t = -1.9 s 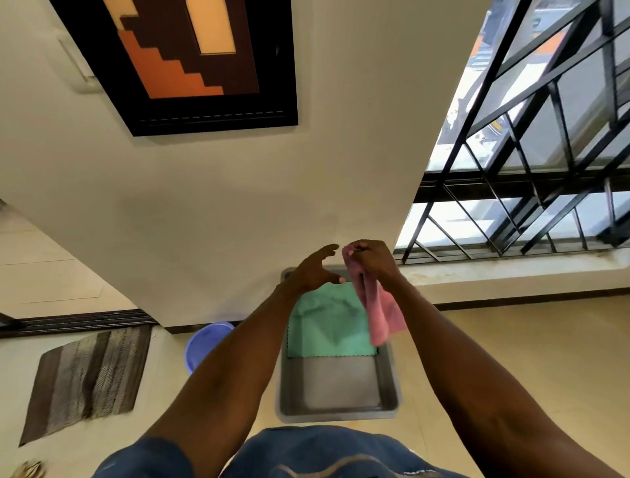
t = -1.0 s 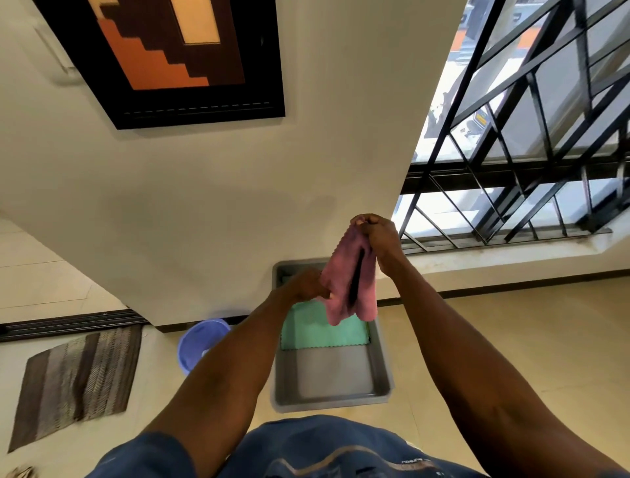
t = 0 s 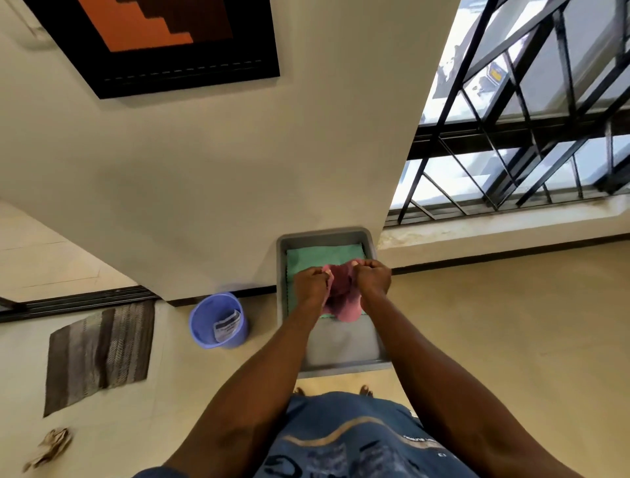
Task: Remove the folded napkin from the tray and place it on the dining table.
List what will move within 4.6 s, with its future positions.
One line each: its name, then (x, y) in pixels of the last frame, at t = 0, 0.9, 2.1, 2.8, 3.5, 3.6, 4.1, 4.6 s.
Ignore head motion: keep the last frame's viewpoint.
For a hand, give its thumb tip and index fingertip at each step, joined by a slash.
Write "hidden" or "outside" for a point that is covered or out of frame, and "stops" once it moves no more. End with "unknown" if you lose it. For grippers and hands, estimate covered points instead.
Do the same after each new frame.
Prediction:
pink cloth napkin: (343, 291) (340, 295) (338, 219) (333, 224) (310, 218) (312, 213) (336, 232) (319, 252)
left hand: (330, 276)/(335, 279) (337, 267)/(342, 266) (303, 195)/(311, 196) (315, 177)/(321, 180) (266, 158)/(270, 162) (272, 153)/(279, 169) (317, 215)/(301, 195) (299, 223)/(292, 211)
right hand: (354, 268)/(353, 266) (348, 272)/(341, 265) (374, 198)/(368, 195) (346, 229)/(342, 224) (324, 200)/(317, 190) (326, 189)/(318, 177) (347, 199)/(348, 184) (341, 227)/(346, 212)

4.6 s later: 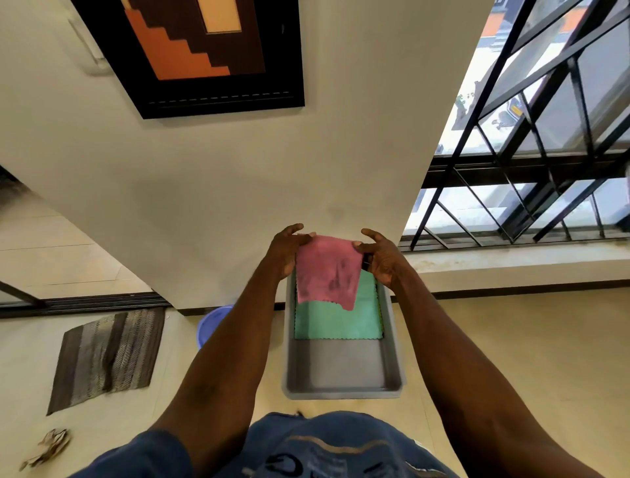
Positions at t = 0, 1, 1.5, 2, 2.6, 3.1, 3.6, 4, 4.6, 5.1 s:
pink cloth napkin: (329, 271) (335, 251) (342, 252) (337, 253) (335, 240) (348, 257) (366, 273) (396, 285) (425, 356) outside
left hand: (311, 242)/(306, 229) (309, 241)/(312, 226) (317, 240)/(321, 235) (319, 214)/(316, 222) (320, 214)/(313, 216) (327, 238)/(331, 248) (358, 245)/(354, 252) (382, 287)/(388, 275) (397, 333)/(413, 336) (479, 451)/(476, 467)
right hand: (352, 248)/(358, 234) (366, 249)/(368, 240) (374, 243)/(370, 239) (368, 227)/(376, 231) (370, 229)/(374, 229) (372, 222)/(373, 236) (387, 274)/(385, 273) (405, 299)/(411, 283) (431, 395)/(444, 371) outside

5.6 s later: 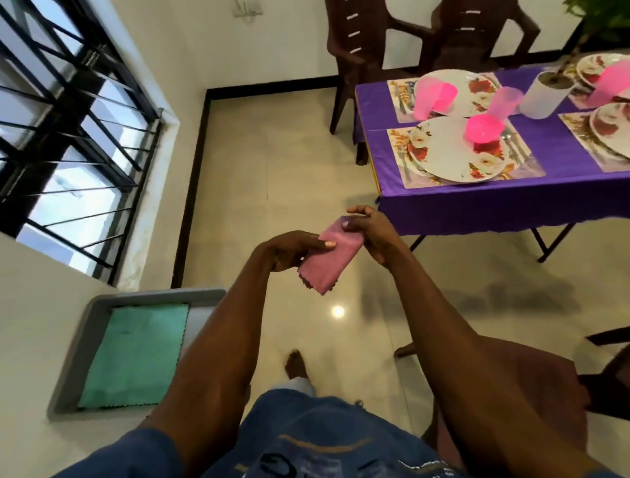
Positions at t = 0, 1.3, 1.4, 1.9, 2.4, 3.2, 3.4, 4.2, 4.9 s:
pink cloth napkin: (331, 254) (453, 144) (472, 137) (566, 131) (544, 129) (533, 131) stops
left hand: (334, 248)/(334, 252) (451, 119)/(448, 116) (470, 112)/(467, 110) (562, 117)/(558, 116) (539, 112)/(539, 111) (544, 130)/(534, 128) (543, 133)/(531, 129) (522, 160)/(517, 159) (410, 225)/(394, 227)
right hand: (345, 225)/(347, 215) (458, 142)/(455, 147) (477, 134)/(474, 140) (577, 129)/(581, 128) (554, 129)/(554, 127) (550, 128)/(537, 116) (549, 130)/(536, 121) (545, 150)/(532, 147) (425, 206)/(410, 206)

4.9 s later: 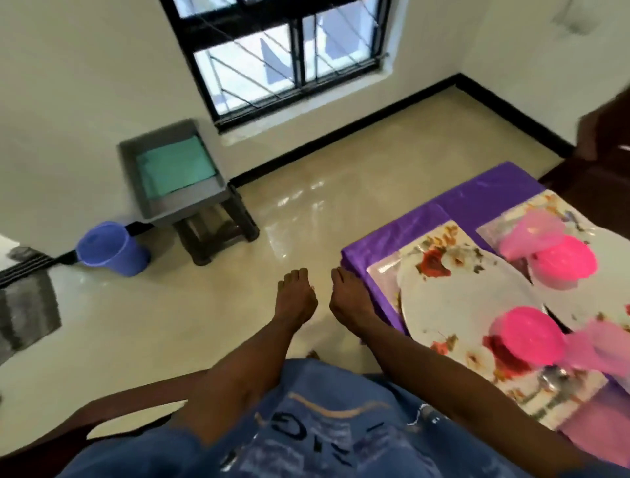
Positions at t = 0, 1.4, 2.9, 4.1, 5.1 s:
mint green cloth napkin: (175, 166) (175, 166) (166, 154) (198, 138) (139, 128)
left hand: (312, 288)/(304, 274) (154, 179)/(147, 177) (133, 142)/(138, 149) (131, 115)/(121, 109) (104, 87)/(104, 84)
right hand: (340, 294)/(334, 278) (197, 160)/(196, 153) (163, 153)/(166, 143) (158, 87)/(154, 89) (124, 73)/(120, 75)

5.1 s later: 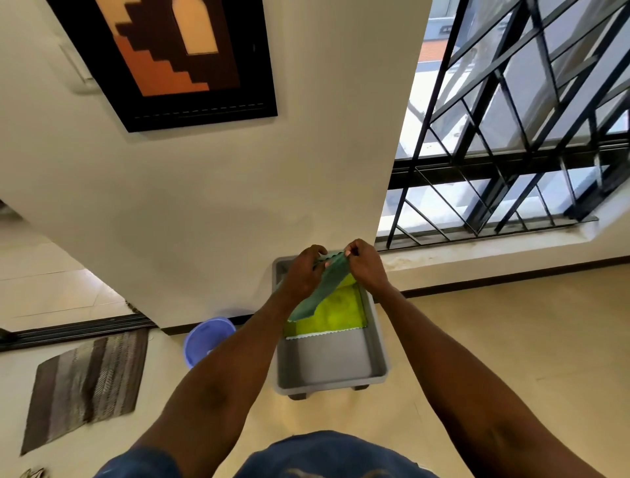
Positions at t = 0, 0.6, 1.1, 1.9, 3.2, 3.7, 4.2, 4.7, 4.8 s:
mint green cloth napkin: (323, 287) (324, 277) (330, 327) (325, 334) (316, 333) (315, 298) (315, 286) (317, 210) (315, 188)
left hand: (323, 264)/(323, 258) (278, 277)/(283, 274) (296, 305)/(289, 308) (325, 320)/(327, 317) (317, 306)/(321, 302) (293, 280)/(297, 276) (281, 261)/(283, 254) (284, 187)/(297, 162) (284, 161)/(298, 131)
right hand: (352, 254)/(346, 255) (379, 253)/(371, 249) (368, 309)/(371, 306) (332, 324)/(331, 317) (333, 318)/(326, 310) (341, 286)/(343, 283) (347, 259)/(352, 257) (355, 184)/(346, 170) (358, 159)/(347, 145)

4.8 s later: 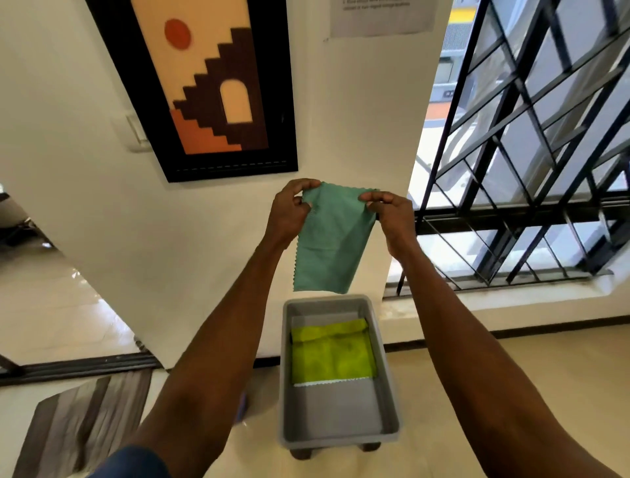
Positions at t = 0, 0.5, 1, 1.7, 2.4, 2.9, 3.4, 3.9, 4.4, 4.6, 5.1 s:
mint green cloth napkin: (332, 237) (324, 189) (318, 215) (338, 315) (332, 306) (332, 306) (335, 307) (339, 298) (330, 296) (331, 306) (339, 303)
left hand: (304, 212)/(318, 187) (304, 144)/(311, 116) (289, 168)/(286, 165) (313, 303)/(310, 285) (304, 294)/(304, 275) (305, 292)/(305, 279) (307, 291)/(309, 284) (312, 272)/(310, 269) (304, 274)/(305, 274) (312, 281)/(323, 296) (324, 311)/(326, 297)
right hand: (370, 211)/(361, 199) (348, 181)/(348, 170) (335, 210)/(332, 192) (363, 306)/(359, 293) (363, 296)/(364, 289) (365, 295)/(365, 287) (367, 293)/(364, 288) (371, 271)/(371, 268) (343, 298)/(338, 298) (345, 304)/(340, 300) (355, 313)/(351, 294)

